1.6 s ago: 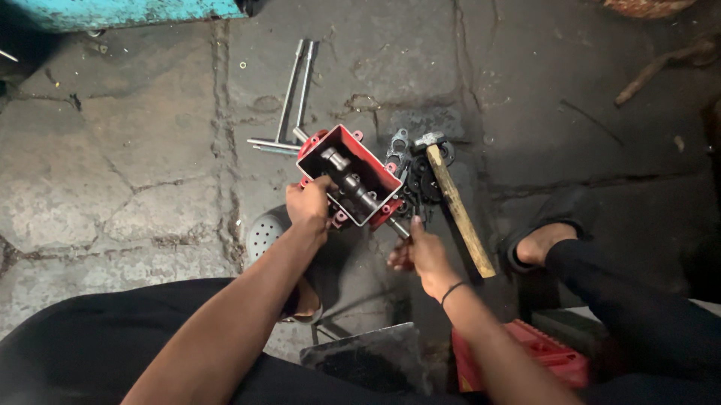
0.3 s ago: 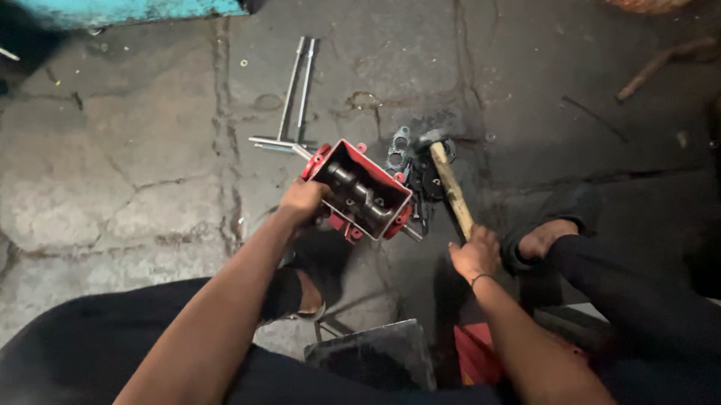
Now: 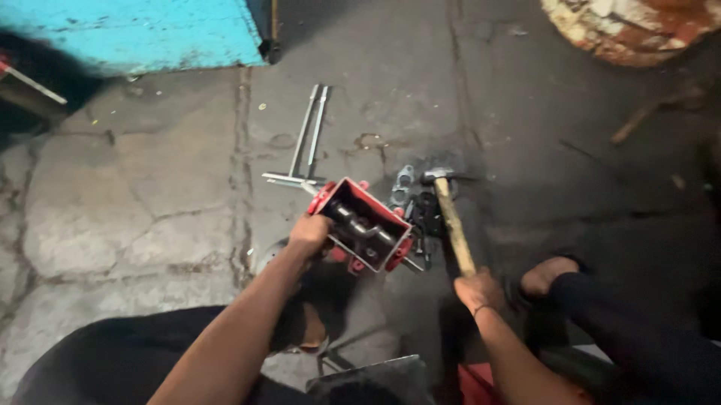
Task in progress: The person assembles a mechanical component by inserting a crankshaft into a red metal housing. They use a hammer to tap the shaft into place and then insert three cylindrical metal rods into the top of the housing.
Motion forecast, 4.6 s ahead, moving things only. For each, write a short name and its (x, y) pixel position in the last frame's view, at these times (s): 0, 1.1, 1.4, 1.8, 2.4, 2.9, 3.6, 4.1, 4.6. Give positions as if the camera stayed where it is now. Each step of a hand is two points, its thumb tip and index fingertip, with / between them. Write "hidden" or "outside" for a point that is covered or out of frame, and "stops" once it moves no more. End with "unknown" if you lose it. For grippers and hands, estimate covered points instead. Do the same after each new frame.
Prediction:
red metal housing with steel crankshaft: (363, 224) (367, 211) (372, 215) (376, 211) (381, 211) (387, 212) (386, 215) (378, 212) (377, 204)
hammer with wooden handle: (452, 223) (534, 210) (476, 222) (533, 238) (517, 226) (530, 229) (528, 217) (549, 231) (560, 272)
left hand: (329, 222)/(331, 228) (341, 221)/(342, 232) (346, 223)/(343, 232) (350, 221)/(338, 224) (350, 211)/(337, 200) (357, 211)/(338, 199) (353, 212)/(335, 200) (349, 209)/(334, 195) (345, 207)/(323, 201)
right hand: (464, 280)/(475, 276) (537, 181)/(521, 202) (459, 196)/(461, 199) (523, 210)/(521, 211) (513, 204)/(516, 213) (524, 193)/(524, 206) (532, 184)/(526, 198) (569, 201)/(563, 205) (564, 263)/(579, 266)

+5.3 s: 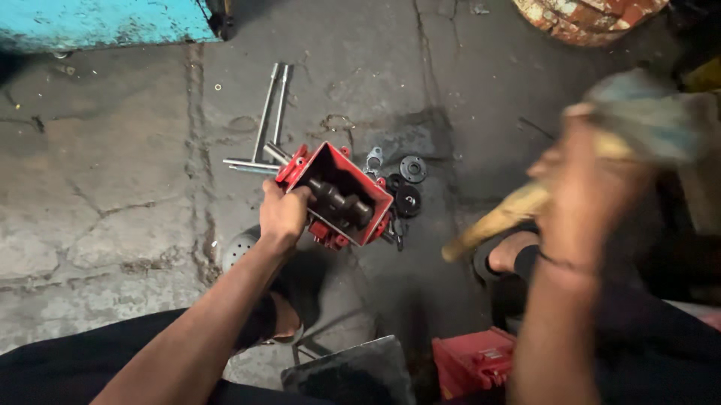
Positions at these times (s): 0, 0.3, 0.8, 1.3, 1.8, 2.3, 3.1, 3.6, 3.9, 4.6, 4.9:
red metal housing with steel crankshaft: (340, 195) (334, 192) (326, 193) (327, 194) (334, 191) (324, 160) (351, 155) (357, 156) (351, 154) (356, 163) (349, 159)
hammer with wooden handle: (558, 186) (456, 271) (423, 307) stops
left hand: (306, 193)/(287, 189) (300, 194)/(285, 192) (300, 200)/(291, 204) (300, 203)/(287, 206) (303, 195)/(294, 202) (287, 177)/(272, 175) (297, 178)/(292, 163) (307, 175)/(293, 167) (306, 173)/(288, 167) (308, 176)/(294, 160) (304, 171)/(284, 167)
right hand: (578, 120)/(597, 121) (456, 223)/(471, 217) (385, 227)/(386, 222) (393, 222)/(389, 224) (388, 213)/(381, 212) (416, 191)/(412, 186) (446, 193)/(452, 185) (426, 203)/(428, 186) (442, 180)/(420, 203) (434, 213)/(430, 199) (462, 194)/(445, 229)

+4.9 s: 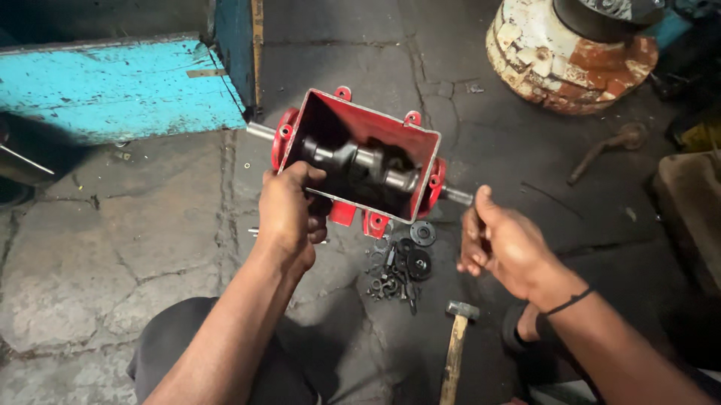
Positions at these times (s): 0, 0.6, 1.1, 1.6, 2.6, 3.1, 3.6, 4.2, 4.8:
red metal housing with steel crankshaft: (360, 158) (366, 163) (371, 173) (369, 171) stops
right hand: (486, 191)/(472, 232) (478, 185)/(457, 236) (484, 202)/(449, 222) (460, 220)/(454, 209) (480, 199)/(443, 209) (464, 203)/(450, 204) (464, 212)/(452, 205) (462, 211)/(450, 199) (464, 205)/(453, 205)

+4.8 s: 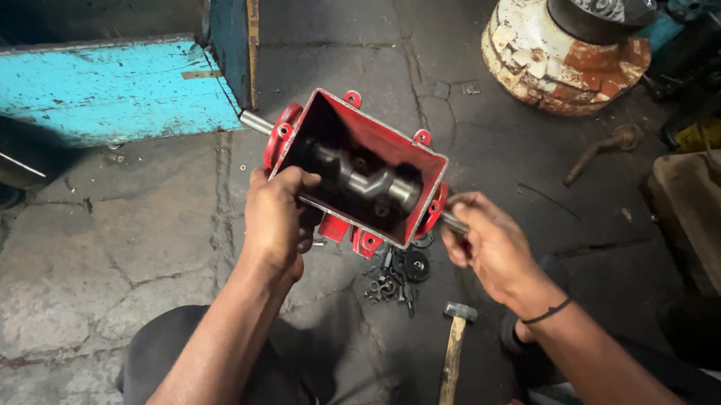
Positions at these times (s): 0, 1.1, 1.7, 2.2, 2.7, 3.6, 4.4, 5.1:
right hand: (461, 205)/(449, 205) (457, 216)/(448, 202) (461, 217)/(447, 204) (465, 206)/(443, 210) (463, 196)/(432, 206) (459, 207)/(448, 207) (468, 210)/(449, 211) (450, 218)/(440, 210)

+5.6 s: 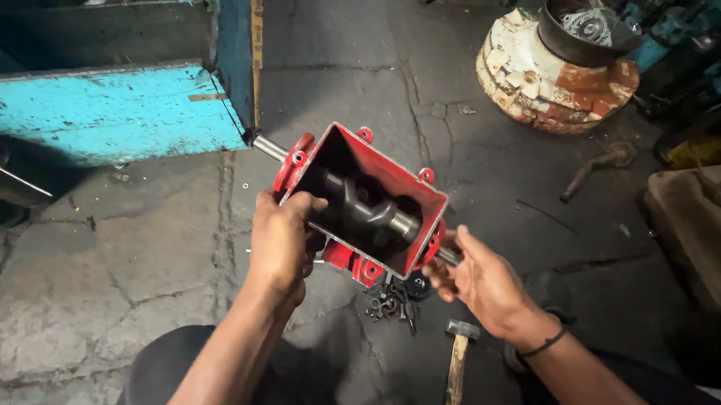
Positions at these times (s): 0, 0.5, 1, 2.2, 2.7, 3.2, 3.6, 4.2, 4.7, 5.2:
right hand: (467, 235)/(439, 250) (462, 235)/(440, 245) (472, 231)/(434, 260) (448, 256)/(448, 243) (452, 250)/(443, 237) (457, 242)/(443, 243) (461, 236)/(441, 251) (478, 230)/(454, 271) (444, 259)/(454, 251) (451, 252)/(448, 254)

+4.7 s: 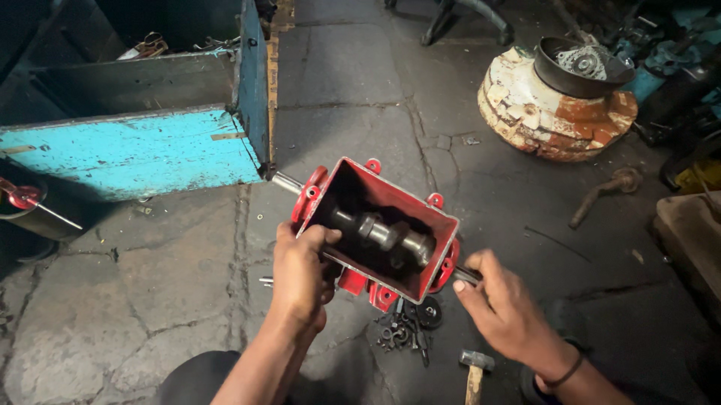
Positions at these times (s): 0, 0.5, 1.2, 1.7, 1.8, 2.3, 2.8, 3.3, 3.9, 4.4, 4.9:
right hand: (460, 283)/(469, 275) (466, 275)/(464, 278) (486, 255)/(474, 306) (467, 271)/(459, 287) (474, 264)/(462, 290) (479, 264)/(454, 283) (473, 272)/(459, 281) (477, 254)/(463, 297) (473, 264)/(457, 295) (472, 271)/(458, 278) (483, 259)/(447, 286)

